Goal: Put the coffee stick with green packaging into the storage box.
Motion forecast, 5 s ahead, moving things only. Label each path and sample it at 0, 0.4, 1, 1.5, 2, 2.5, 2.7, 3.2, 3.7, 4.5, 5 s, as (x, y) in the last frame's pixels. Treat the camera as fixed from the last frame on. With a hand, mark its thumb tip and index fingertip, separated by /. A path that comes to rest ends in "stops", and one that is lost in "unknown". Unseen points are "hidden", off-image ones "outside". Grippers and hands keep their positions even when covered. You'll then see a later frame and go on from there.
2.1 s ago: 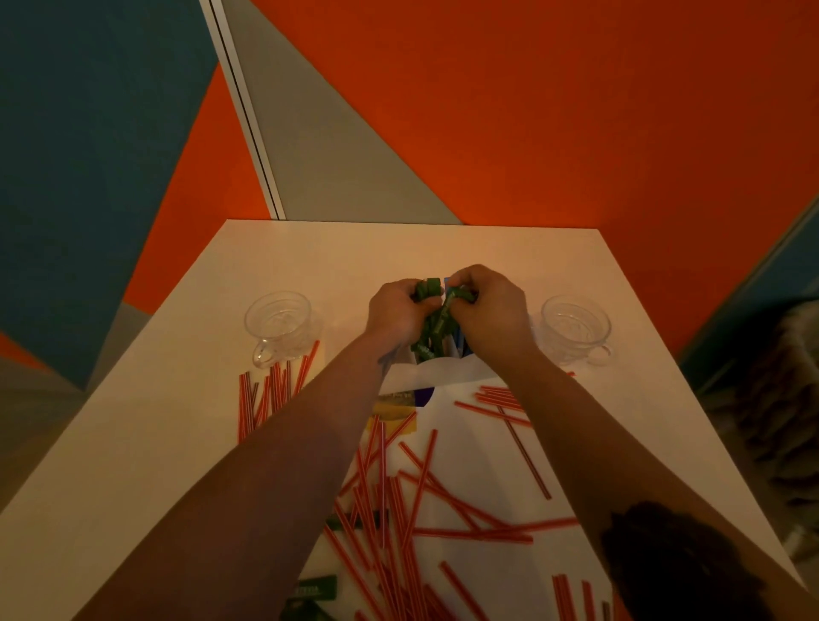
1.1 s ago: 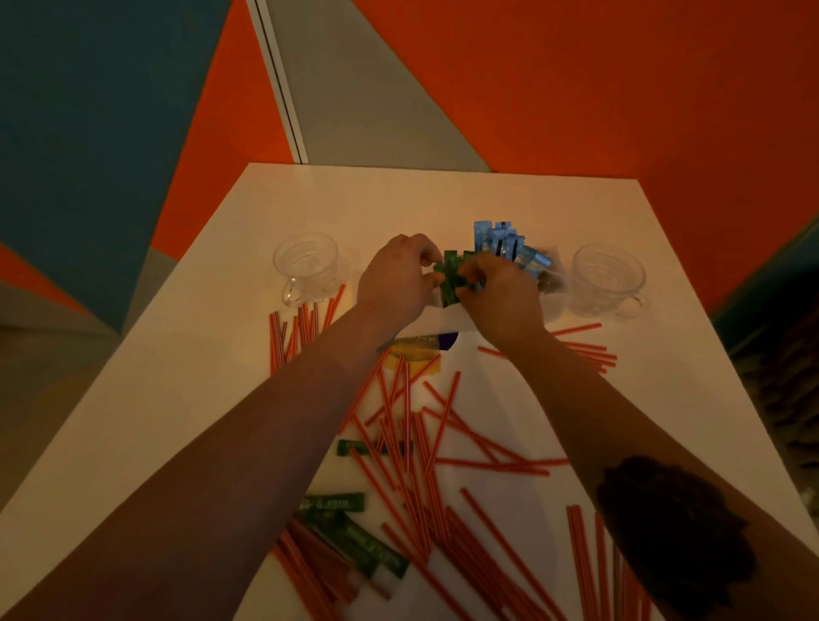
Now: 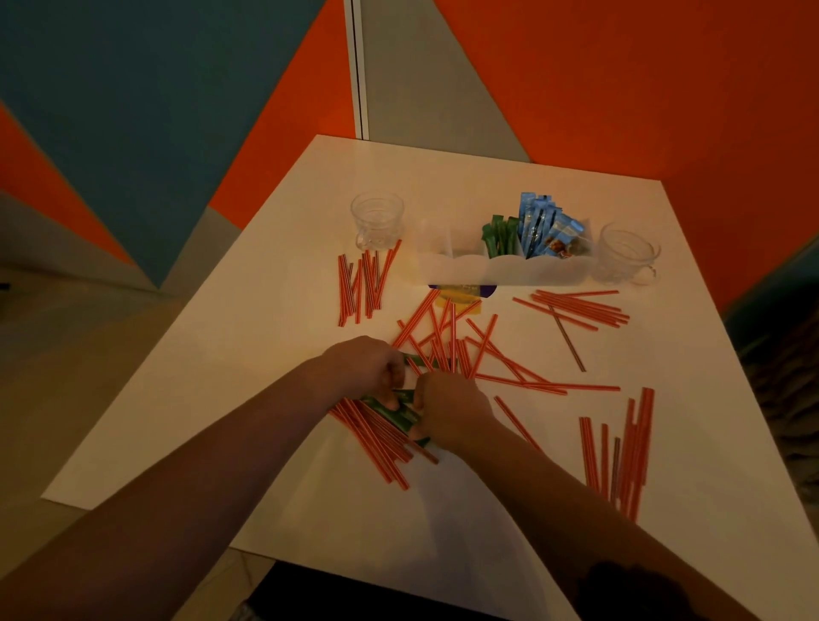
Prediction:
few green coffee sticks: (394, 411) (406, 409) (376, 358) (353, 325) (404, 252) (464, 200) (475, 192) (481, 192) (480, 195) (507, 191) (482, 188)
green coffee stick: (420, 361) (420, 361) (415, 339) (395, 344) (437, 293) (511, 227) (504, 244) hidden hidden hidden hidden
left hand: (396, 408)/(400, 383) (391, 411)/(399, 394) (375, 361)/(377, 352) (356, 320)/(375, 326) (411, 244)/(425, 254) (466, 207)/(482, 208) (475, 199)/(491, 200) (481, 198)/(497, 199) (482, 202)/(497, 203) (513, 199)/(511, 207) (484, 194)/(484, 204)
right hand: (409, 424)/(417, 399) (419, 417)/(424, 405) (414, 341)/(413, 332) (396, 343)/(395, 335) (450, 260)/(452, 264) (532, 193)/(527, 196) (517, 218)/(512, 221) (530, 206)/(535, 196) (513, 227)/(519, 224) (511, 192)/(508, 195) (528, 196)/(522, 199)

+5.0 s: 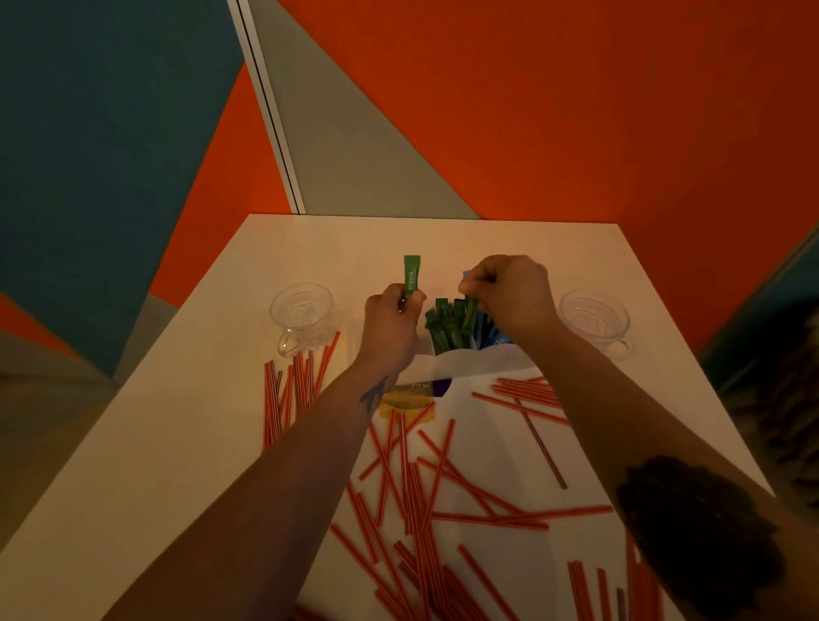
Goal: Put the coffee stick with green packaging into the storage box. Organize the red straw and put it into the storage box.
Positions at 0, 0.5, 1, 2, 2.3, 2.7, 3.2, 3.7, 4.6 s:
few green coffee sticks: (411, 280) (425, 305) hidden hidden hidden hidden hidden hidden hidden
left hand: (416, 285)/(420, 293) (433, 308)/(418, 293) (447, 326)/(440, 321) (464, 325)/(464, 310) (451, 329)/(445, 318) (435, 346)/(433, 316) (445, 334)/(437, 294) (424, 387)/(421, 357) outside/(315, 604)
right hand: (467, 282)/(461, 284) (468, 318)/(462, 310) (473, 317)/(460, 317) (474, 319)/(466, 311) (469, 326)/(459, 320) (467, 333)/(462, 316) (470, 325)/(465, 307) (459, 393)/(471, 372) (400, 530)/(407, 505)

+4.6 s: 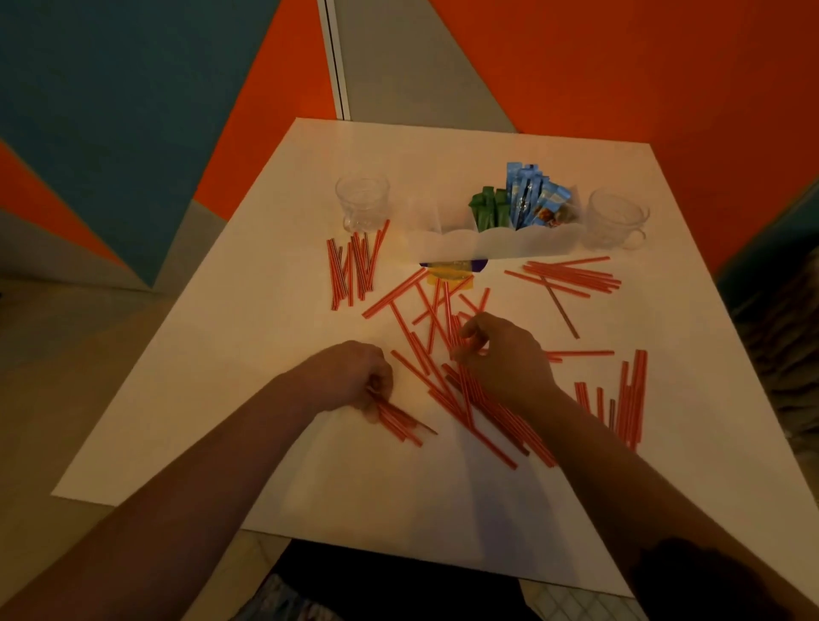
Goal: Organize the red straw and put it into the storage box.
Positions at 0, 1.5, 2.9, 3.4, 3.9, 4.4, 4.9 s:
bunch of red straws: (456, 339) (397, 336) (438, 254) (443, 270) (449, 285) (433, 164) (419, 201)
left hand: (373, 419)/(384, 396) (402, 324)/(417, 330) (447, 260)/(460, 259) unknown
right hand: (452, 343)/(457, 331) (486, 374)/(489, 385) (465, 259)/(464, 257) unknown

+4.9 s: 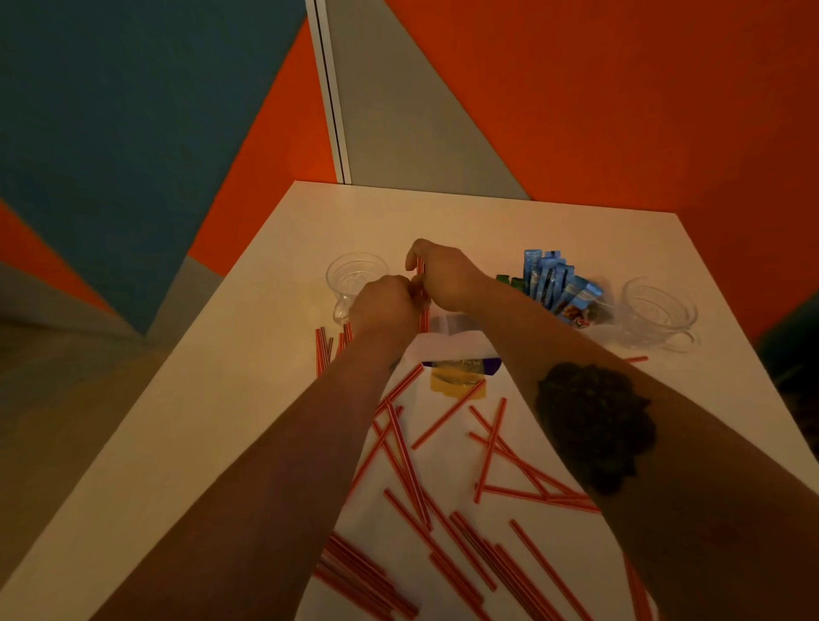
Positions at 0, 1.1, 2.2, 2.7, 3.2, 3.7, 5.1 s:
bunch of red straws: (504, 571) (504, 571) (536, 606) (541, 595) (528, 449) (509, 437) (337, 404)
bunch of red straws: (362, 580) (362, 580) (362, 580) (362, 580) (362, 580) (362, 580) (327, 592)
left hand: (418, 288)/(408, 297) (470, 360)/(470, 344) (508, 560)/(524, 534) (509, 550)/(537, 525) (501, 434)/(514, 456) (499, 424)/(504, 437) (354, 396)/(371, 403)
right hand: (421, 281)/(411, 268) (492, 330)/(488, 297) (528, 500)/(535, 491) (526, 461)/(537, 458) (596, 363)/(541, 388) (499, 388)/(539, 281) (333, 554)/(352, 524)

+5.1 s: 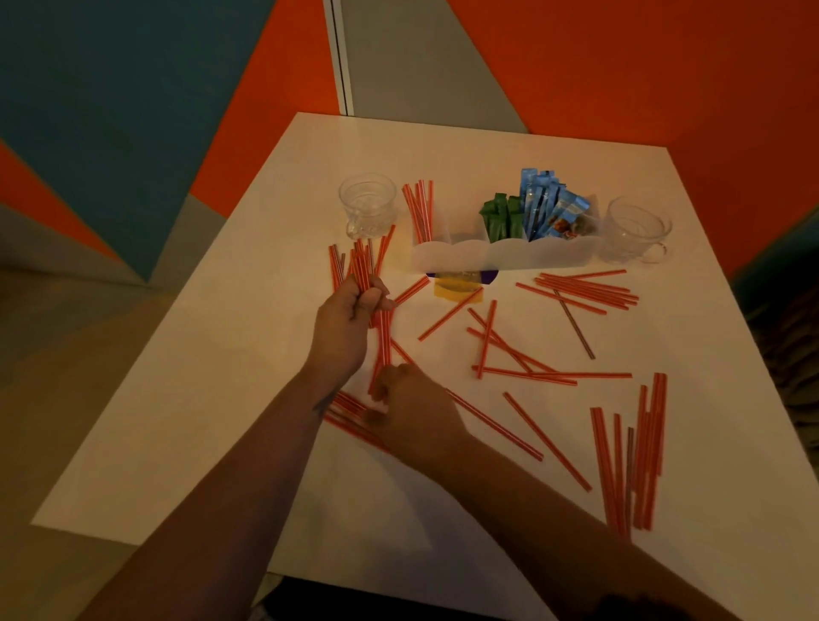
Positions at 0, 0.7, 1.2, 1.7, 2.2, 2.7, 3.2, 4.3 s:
bunch of red straws: (362, 277) (343, 279) (331, 267) (412, 260) (421, 292) (427, 190) (426, 205) (429, 206)
bunch of red straws: (358, 420) (355, 395) (381, 366) (437, 277) (459, 295) (463, 169) (441, 202) (440, 207)
bunch of red straws: (585, 291) (585, 291) (585, 291) (585, 291) (585, 291) (585, 291) (585, 291) (570, 278)
left hand: (372, 284)/(387, 286) (353, 287)/(370, 291) (339, 262)/(356, 271) (416, 260)/(433, 265) (425, 294)/(436, 305) (435, 193)/(437, 198) (433, 222)/(423, 207) (505, 245)/(511, 233)
right hand: (358, 406)/(371, 389) (354, 405)/(360, 392) (386, 376)/(394, 361) (435, 296)/(428, 296) (445, 301)/(443, 308) (448, 182)/(447, 187) (440, 214)/(444, 217) (586, 269)/(578, 262)

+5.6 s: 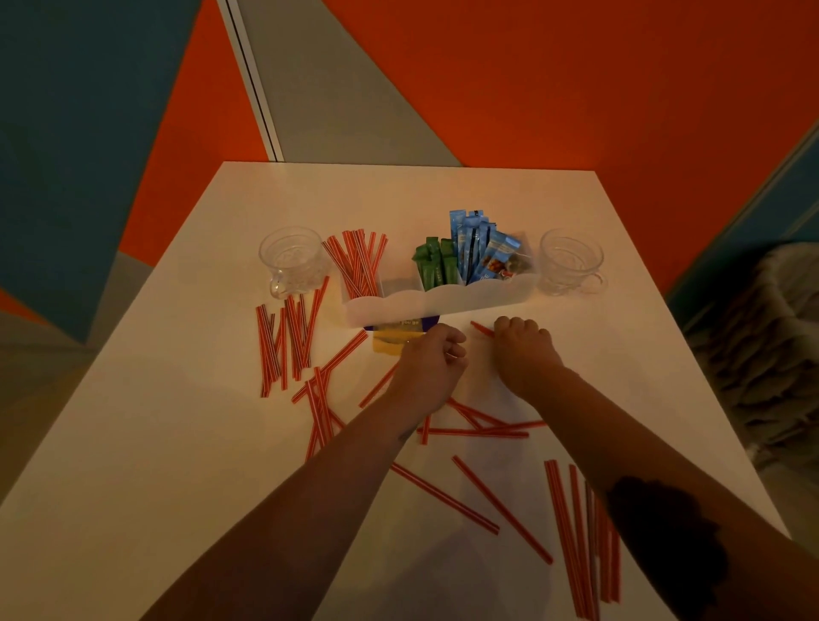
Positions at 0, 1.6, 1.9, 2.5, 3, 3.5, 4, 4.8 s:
bunch of red straws: (499, 334) (467, 323) (427, 233) (364, 255) (362, 258) stops
bunch of red straws: (585, 538) (585, 538) (585, 538) (585, 538) (585, 538) (585, 538) (585, 538) (620, 585)
left hand: (465, 355)/(464, 338) (471, 339)/(485, 338) (429, 253)/(434, 242) (366, 265)/(366, 268) (353, 263)/(354, 261) (368, 272)/(357, 246) (499, 391)/(492, 358) (572, 489)/(573, 437)
right hand: (504, 343)/(503, 327) (457, 303)/(445, 282) (412, 240)/(402, 214) (366, 248)/(354, 245) (386, 246)/(375, 230) (404, 266)/(398, 245) (526, 347)/(525, 330) (576, 472)/(580, 465)

